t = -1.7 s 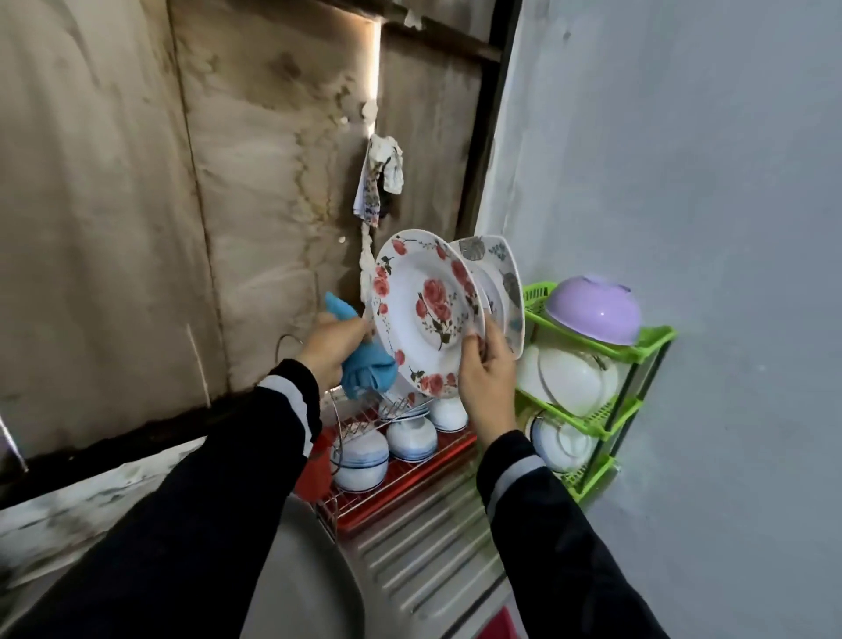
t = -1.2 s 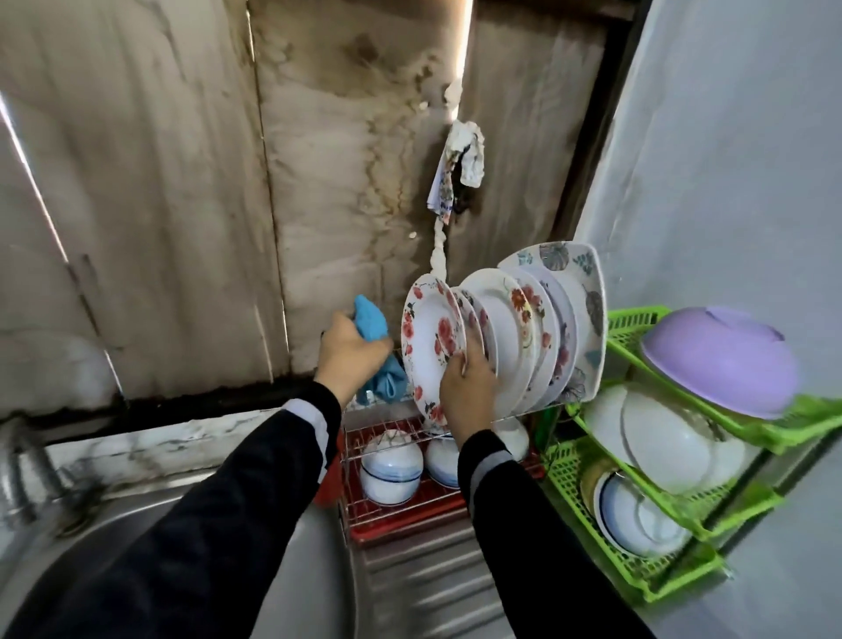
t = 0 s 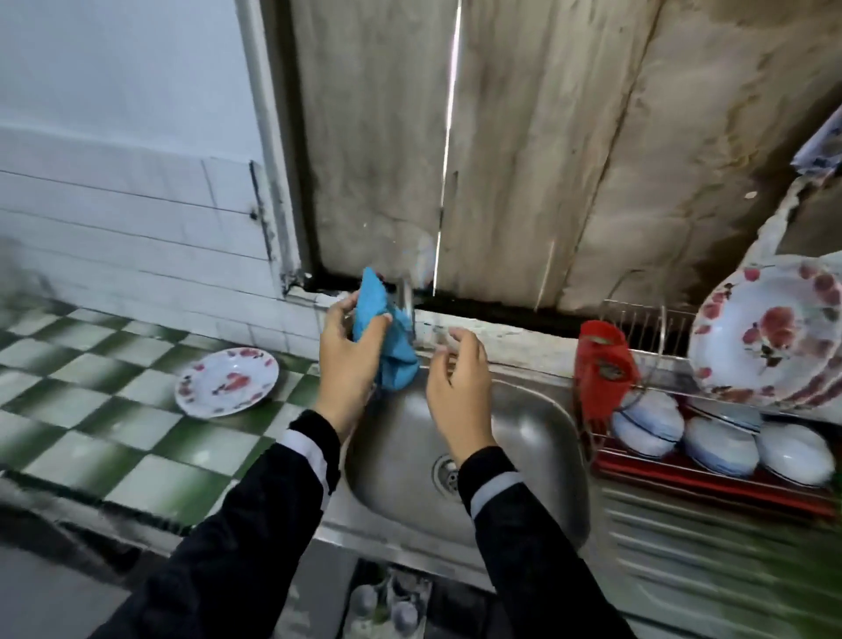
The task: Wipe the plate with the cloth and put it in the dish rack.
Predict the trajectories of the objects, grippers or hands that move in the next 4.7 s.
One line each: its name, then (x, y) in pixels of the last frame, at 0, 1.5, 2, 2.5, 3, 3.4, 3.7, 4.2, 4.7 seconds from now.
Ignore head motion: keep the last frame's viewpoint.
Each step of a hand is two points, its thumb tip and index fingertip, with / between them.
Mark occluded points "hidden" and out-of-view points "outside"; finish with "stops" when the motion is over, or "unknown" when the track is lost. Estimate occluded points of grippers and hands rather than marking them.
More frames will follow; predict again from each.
blue cloth: (387, 336) (136, 376) (143, 372) (174, 324) (173, 336) (140, 332) (104, 324) (146, 315) (123, 338)
white plate with red roses: (228, 382) (198, 367) (167, 342) (107, 296) (95, 296) (103, 286) (116, 300) (68, 298) (86, 292)
left hand: (382, 312)/(368, 293) (138, 359)/(138, 357) (144, 355)/(151, 363) (180, 311)/(202, 317) (174, 334)/(192, 320) (141, 338)/(153, 324) (122, 307)/(124, 301) (151, 299)/(163, 295) (127, 364)/(129, 315)
right hand: (444, 349)/(447, 331) (239, 400)/(256, 403) (223, 360)/(233, 361) (175, 300)/(191, 302) (175, 294)/(183, 305) (198, 286)/(206, 305) (210, 339)/(210, 340) (157, 302)/(137, 305) (196, 303)/(190, 304)

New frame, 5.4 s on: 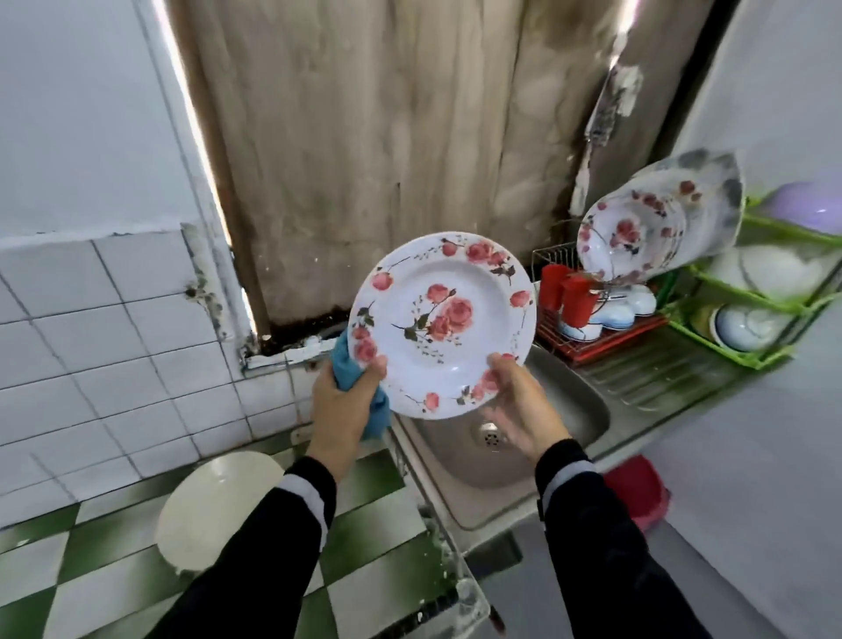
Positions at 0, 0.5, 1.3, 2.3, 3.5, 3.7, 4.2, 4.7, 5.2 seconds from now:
blue cloth: (360, 385) (611, 341) (598, 235) (581, 249) (197, 533) (157, 546) (106, 563) (140, 537) (188, 505)
white plate with red roses: (442, 324) (632, 273) (580, 239) (570, 254) hidden hidden hidden hidden hidden
plain cream plate: (221, 509) (221, 509) (221, 509) (221, 509) (221, 509) (244, 501) (243, 494) (213, 496) (187, 467)
left hand: (383, 362)/(370, 348) (620, 314)/(596, 315) (600, 217)/(582, 208) (580, 231)/(564, 225) (189, 512)/(206, 504) (144, 535)/(161, 521) (95, 547)/(115, 539) (145, 525)/(155, 529) (195, 509)/(201, 491)
right hand: (487, 359)/(476, 352) (781, 289)/(777, 275) (672, 220)/(667, 204) (659, 234)/(664, 215) (288, 487)/(301, 500) (275, 504)/(280, 514) (264, 486)/(267, 477) (210, 450)/(231, 450) (184, 417)/(197, 414)

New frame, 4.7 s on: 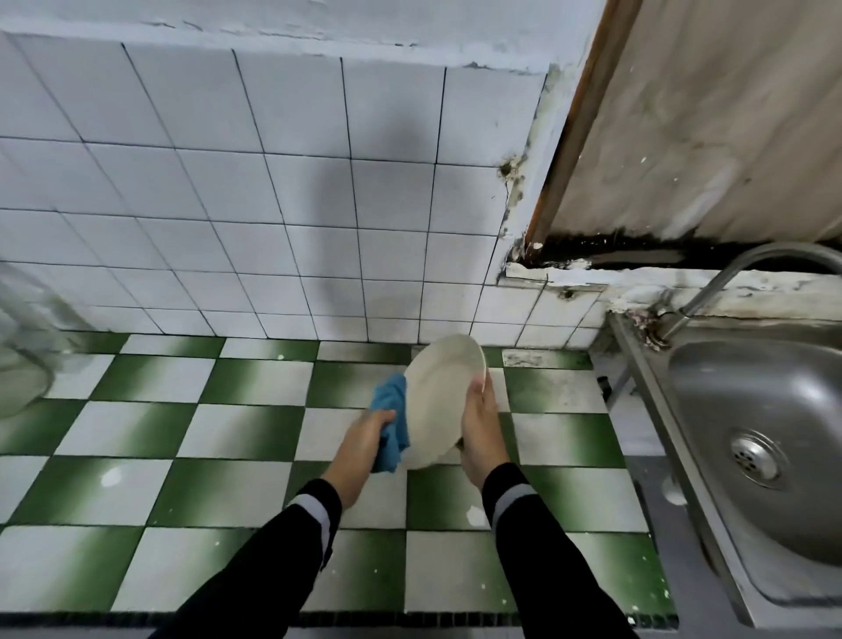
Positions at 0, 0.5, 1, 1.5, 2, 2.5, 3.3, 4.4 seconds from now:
blue cloth: (389, 422) (430, 407) (458, 418) (336, 389) (420, 351) (439, 415) outside outside
plain cream plate: (441, 401) (434, 368) (436, 372) (414, 377) (426, 419) (463, 380) outside outside
left hand: (396, 413)/(400, 418) (441, 418)/(439, 396) (470, 457)/(469, 404) (359, 367)/(352, 363) (433, 365)/(423, 326) (452, 464)/(445, 396) outside outside
right hand: (472, 366)/(474, 365) (474, 329)/(466, 321) (500, 342)/(475, 342) (497, 390)/(485, 384) (443, 355)/(424, 357) (519, 356)/(512, 350) outside outside

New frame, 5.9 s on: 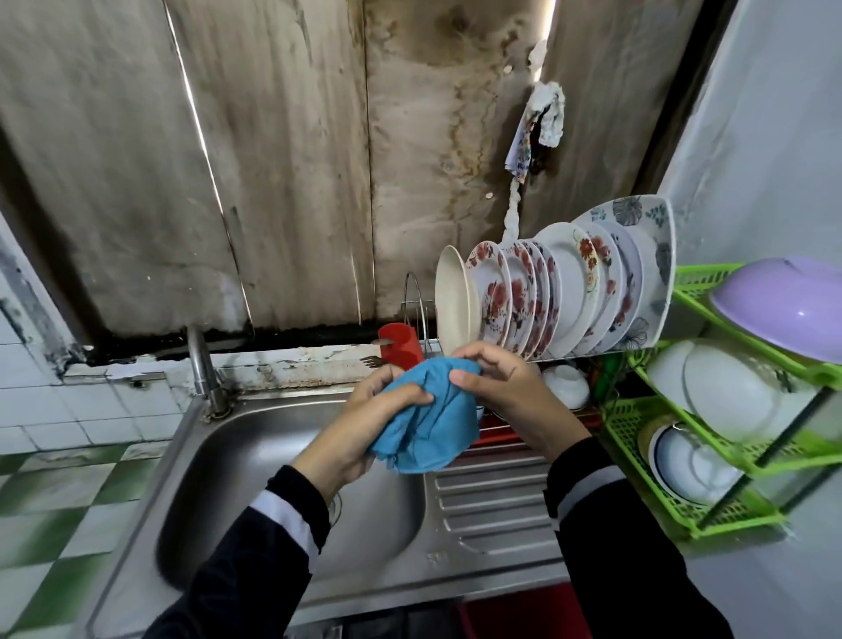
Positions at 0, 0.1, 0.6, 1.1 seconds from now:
blue cloth: (429, 415) (436, 436) (492, 510) (489, 514)
left hand: (434, 401)/(418, 387) (441, 421)/(435, 410) (447, 490)/(454, 493) (460, 489)/(458, 496)
right hand: (448, 376)/(448, 365) (459, 397)/(458, 390) (505, 496)/(509, 489) (500, 490)/(497, 493)

